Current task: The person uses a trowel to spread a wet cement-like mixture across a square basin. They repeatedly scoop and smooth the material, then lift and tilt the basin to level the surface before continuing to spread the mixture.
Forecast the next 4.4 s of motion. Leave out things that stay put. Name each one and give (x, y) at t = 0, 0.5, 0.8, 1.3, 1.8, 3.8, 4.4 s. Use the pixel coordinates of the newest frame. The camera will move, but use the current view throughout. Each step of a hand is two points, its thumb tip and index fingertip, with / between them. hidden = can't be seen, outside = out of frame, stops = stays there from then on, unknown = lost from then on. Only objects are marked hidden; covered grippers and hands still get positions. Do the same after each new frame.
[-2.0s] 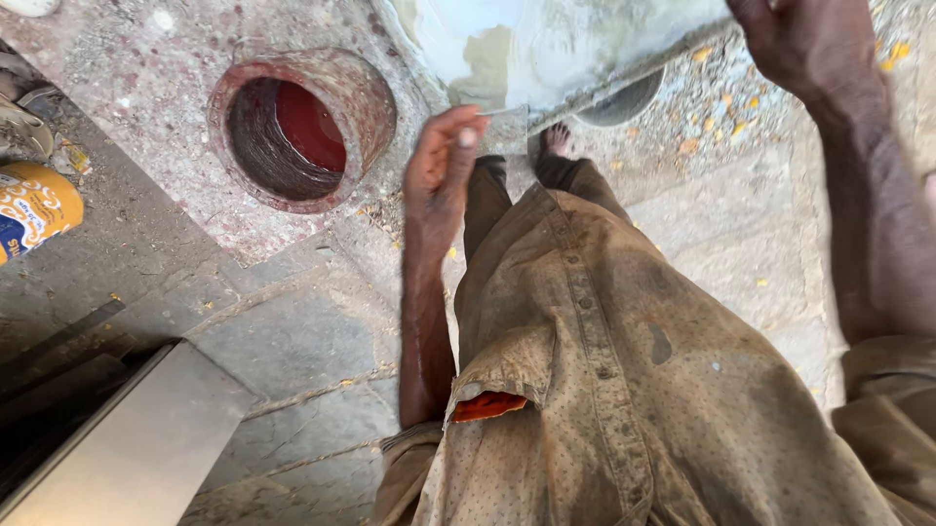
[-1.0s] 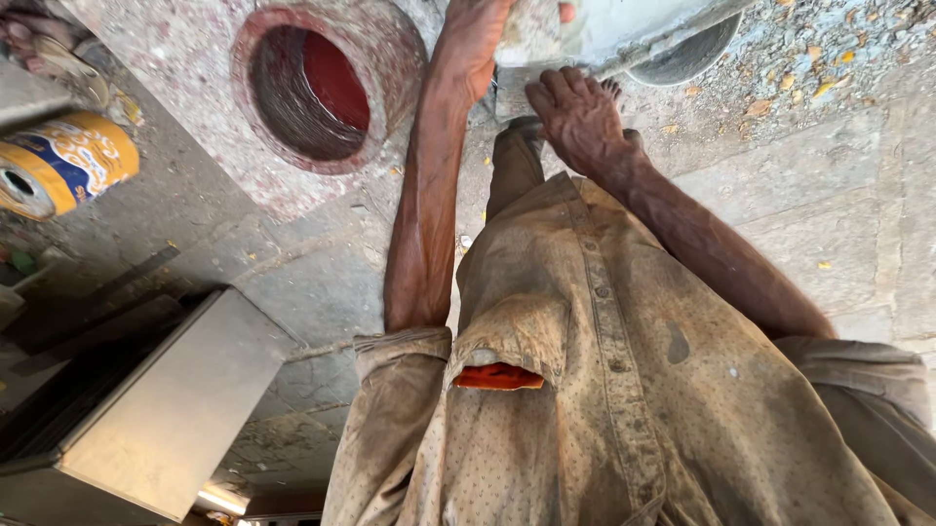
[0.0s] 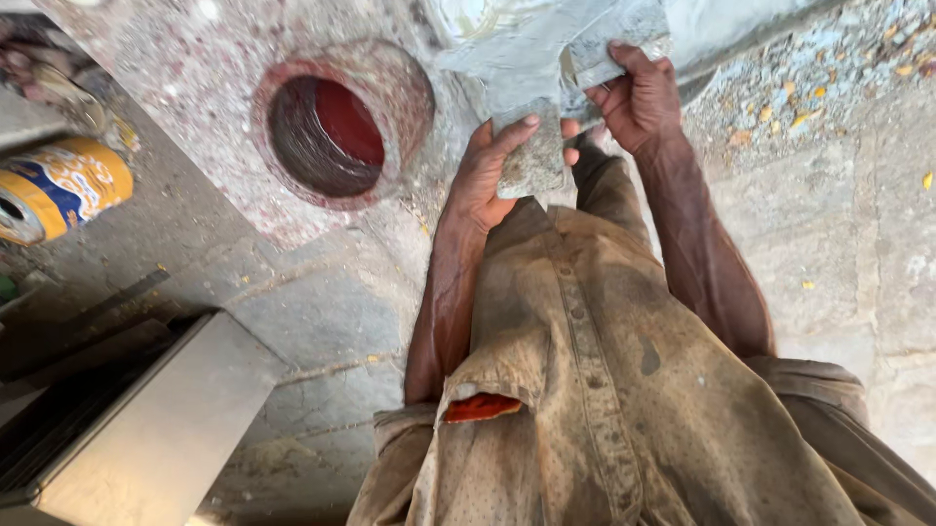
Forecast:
wide T-shaped putty scraper: (524, 85) (543, 99) (547, 93) (525, 59) (540, 64) (509, 77) (574, 59)
small rectangular metal scraper blade: (614, 44) (607, 83) (601, 92) (647, 90) (567, 92) (664, 45) (611, 65)
left hand: (534, 121)/(552, 107) (552, 136)/(566, 132) (551, 127)/(565, 124) (543, 92)/(538, 72) (554, 107)/(540, 76) (521, 124)/(510, 89) (570, 124)/(557, 90)
right hand: (614, 42)/(608, 40) (585, 87)/(582, 113) (576, 106)/(556, 94) (640, 110)/(637, 97) (578, 120)/(562, 76) (682, 1)/(665, 5) (614, 81)/(602, 90)

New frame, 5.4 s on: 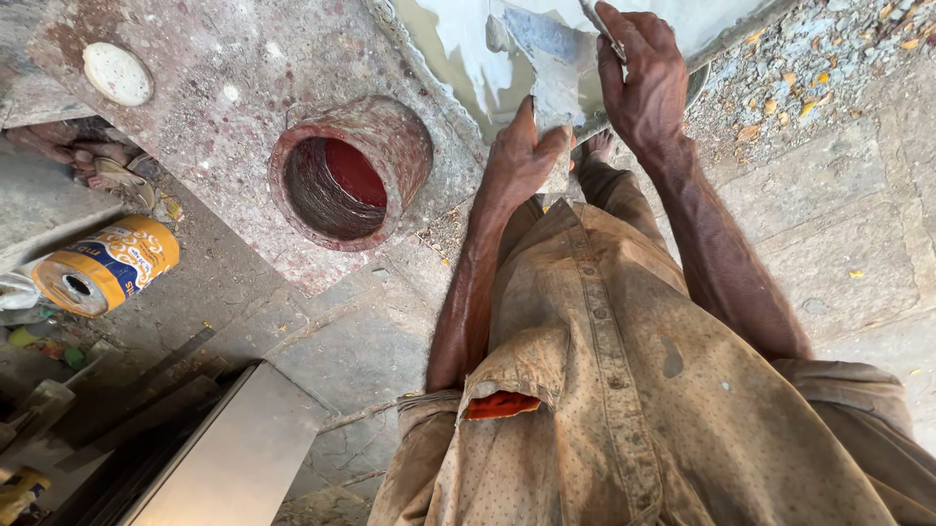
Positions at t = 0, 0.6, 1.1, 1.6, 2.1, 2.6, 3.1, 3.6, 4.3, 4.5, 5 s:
wide T-shaped putty scraper: (554, 80) (574, 62) (821, 70) (911, 72) outside outside outside outside outside outside outside
small rectangular metal scraper blade: (604, 29) (637, 21) (868, 48) outside outside outside outside outside outside outside outside
left hand: (569, 126)/(536, 92) (571, 125)/(566, 95) (770, 129)/(763, 75) (904, 119)/(895, 54) outside/(926, 69) outside (924, 161)/(933, 100) outside (910, 170)/(929, 111) (900, 201)/(889, 102) (901, 139)/(826, 65)
right hand: (605, 45)/(605, 17) (642, 66)/(659, 16) (841, 96)/(886, 52) outside/(920, 145) outside outside outside outside outside outside outside

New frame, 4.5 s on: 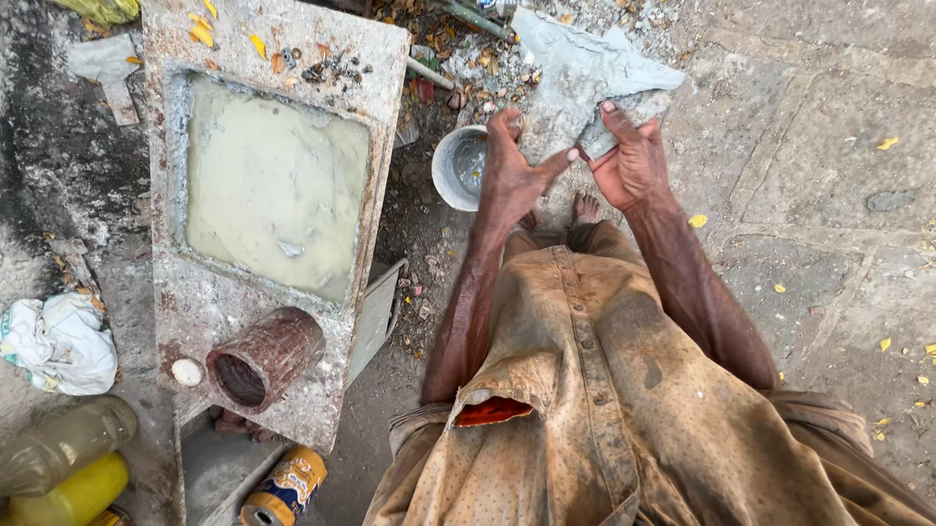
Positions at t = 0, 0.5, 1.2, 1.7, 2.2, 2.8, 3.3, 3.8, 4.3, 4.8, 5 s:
wide T-shaped putty scraper: (573, 80) (503, 65) (508, 85) (503, 109) (495, 75) (511, 40) (511, 46) (518, 63) (493, 52) (553, 45) (571, 39)
small rectangular metal scraper blade: (623, 121) (612, 86) (533, 76) (523, 80) (557, 66) (509, 70) (506, 72) (526, 54) (573, 36) (626, 15) (599, 30)
left hand: (571, 154)/(507, 111) (532, 123)/(483, 113) (532, 134)/(509, 127) (531, 154)/(507, 137) (517, 117)/(509, 100) (555, 129)/(547, 113) (551, 134)/(537, 117) (538, 131)/(522, 119) (504, 68)/(493, 54) (551, 98)/(540, 89) (569, 90)/(556, 79)
right hand: (606, 111)/(608, 107) (611, 107)/(615, 87) (559, 113)/(541, 63) (539, 95)/(531, 65) (566, 56)/(557, 39) (543, 65)/(514, 45) (534, 88)/(511, 52) (530, 59)/(528, 30) unknown

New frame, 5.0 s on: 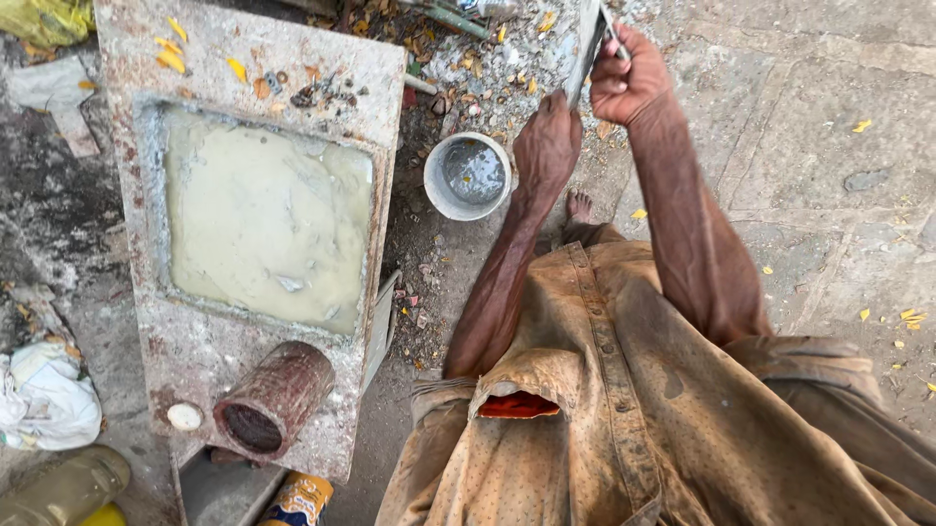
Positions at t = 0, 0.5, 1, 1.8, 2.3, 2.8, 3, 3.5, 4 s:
wide T-shaped putty scraper: (584, 44) (551, 62) (583, 64) (604, 73) (590, 78) (602, 99) (608, 101) (621, 124) (621, 125)
small rectangular metal scraper blade: (613, 34) (650, 73) (599, 40) (620, 41) (603, 40) (623, 67) (634, 76) (637, 103) (649, 117)
left hand: (584, 97)/(568, 85) (556, 114)/(536, 96) (592, 114)/(576, 102) (629, 131)/(606, 142) (618, 134)/(602, 138) (626, 153)/(605, 163) (634, 154)/(612, 157) (644, 166)/(616, 175) (645, 158)/(633, 164)
right hand: (607, 10)/(602, 21) (646, 65)/(637, 80) (606, 46)/(599, 19) (628, 63)/(641, 62) (619, 65)/(622, 59) (626, 88)/(640, 89) (631, 98)/(651, 91) (657, 116)/(666, 96) (639, 150)/(648, 137)

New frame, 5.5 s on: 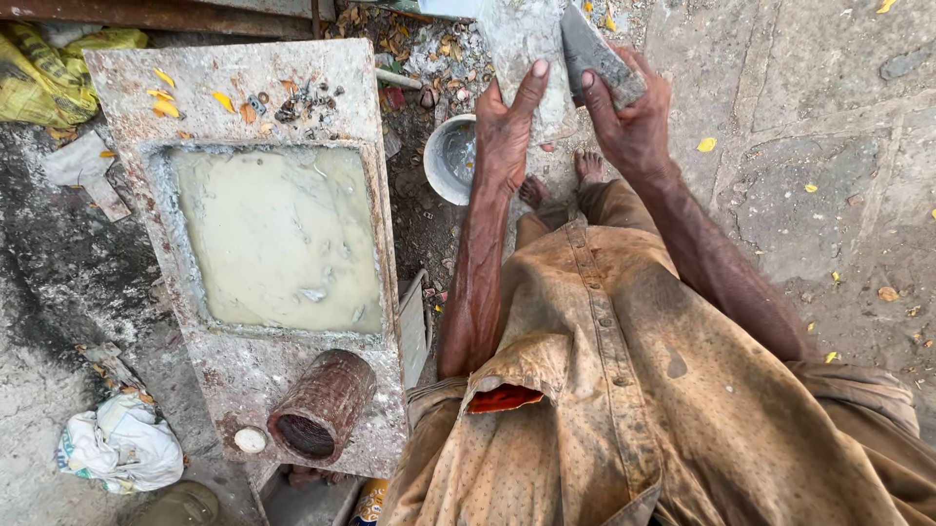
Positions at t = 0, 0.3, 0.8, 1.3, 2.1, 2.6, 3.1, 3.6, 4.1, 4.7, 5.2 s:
wide T-shaped putty scraper: (522, 32) (547, 47) (529, 17) (521, 23) (524, 46) (518, 60) (507, 59) (529, 71) (486, 54) (532, 79) (529, 90)
small rectangular metal scraper blade: (597, 58) (605, 43) (590, 18) (603, 13) (573, 38) (584, 44) (597, 39) (600, 19) (573, 101) (581, 57) (588, 96)
left hand: (541, 78)/(517, 73) (558, 84)/(565, 83) (541, 74)/(508, 62) (537, 82)/(525, 77) (534, 104)/(530, 87) (533, 114)/(521, 91) (520, 113)/(511, 106) (528, 127)/(520, 123) (499, 114)/(486, 111) (533, 131)/(517, 124) (535, 138)/(513, 127)
right hand: (586, 77)/(593, 52) (579, 88)/(589, 72) (612, 24)/outside (605, 11)/outside (607, 15)/(571, 7) (610, 26)/(581, 15) (619, 11)/(616, 9) (615, 2)/(597, 21) (589, 97)/(582, 106) (579, 62)/(577, 77) (588, 101)/(582, 116)

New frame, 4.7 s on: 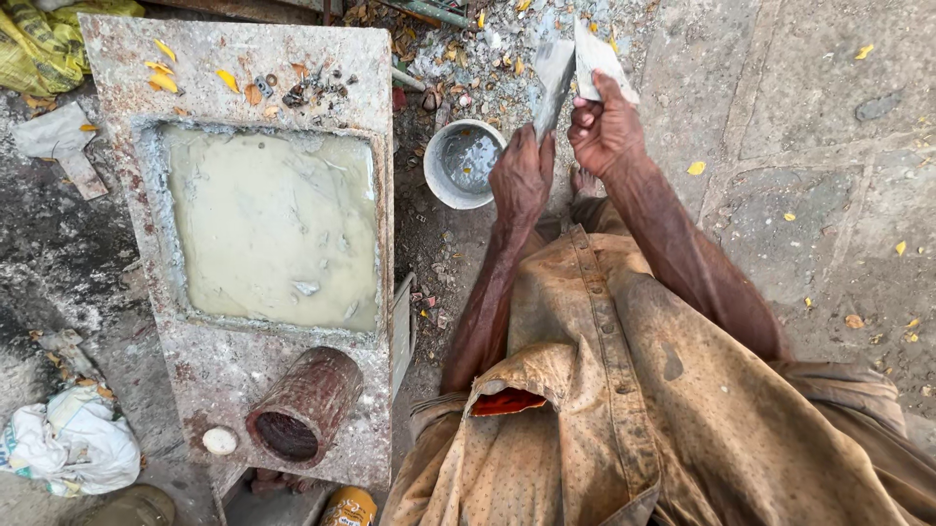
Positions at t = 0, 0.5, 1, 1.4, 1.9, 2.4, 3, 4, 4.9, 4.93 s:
wide T-shaped putty scraper: (553, 80) (548, 92) (574, 109) (519, 85) (530, 89) (540, 86) (527, 88) (526, 68) stops
small rectangular metal scraper blade: (601, 64) (603, 103) (640, 63) (664, 60) (661, 48) (598, 40) (609, 103) (607, 117) (595, 62) (603, 60)
left hand: (550, 131)/(533, 125) (551, 139)/(528, 128) (573, 159)/(550, 142) (522, 140)/(497, 128) (525, 139)/(511, 132) (530, 139)/(522, 137) (500, 134)/(493, 124) (528, 130)/(522, 119) (532, 136)/(523, 136) (532, 135)/(523, 133)
right hand: (599, 69)/(595, 83) (603, 108)/(596, 123) (640, 76)/(623, 93) (673, 65)/(665, 85) (659, 57)/(654, 62) (624, 76)/(612, 39) (614, 119)/(610, 116) (605, 129)/(601, 105) (593, 79)/(600, 56) (600, 80)/(607, 56)

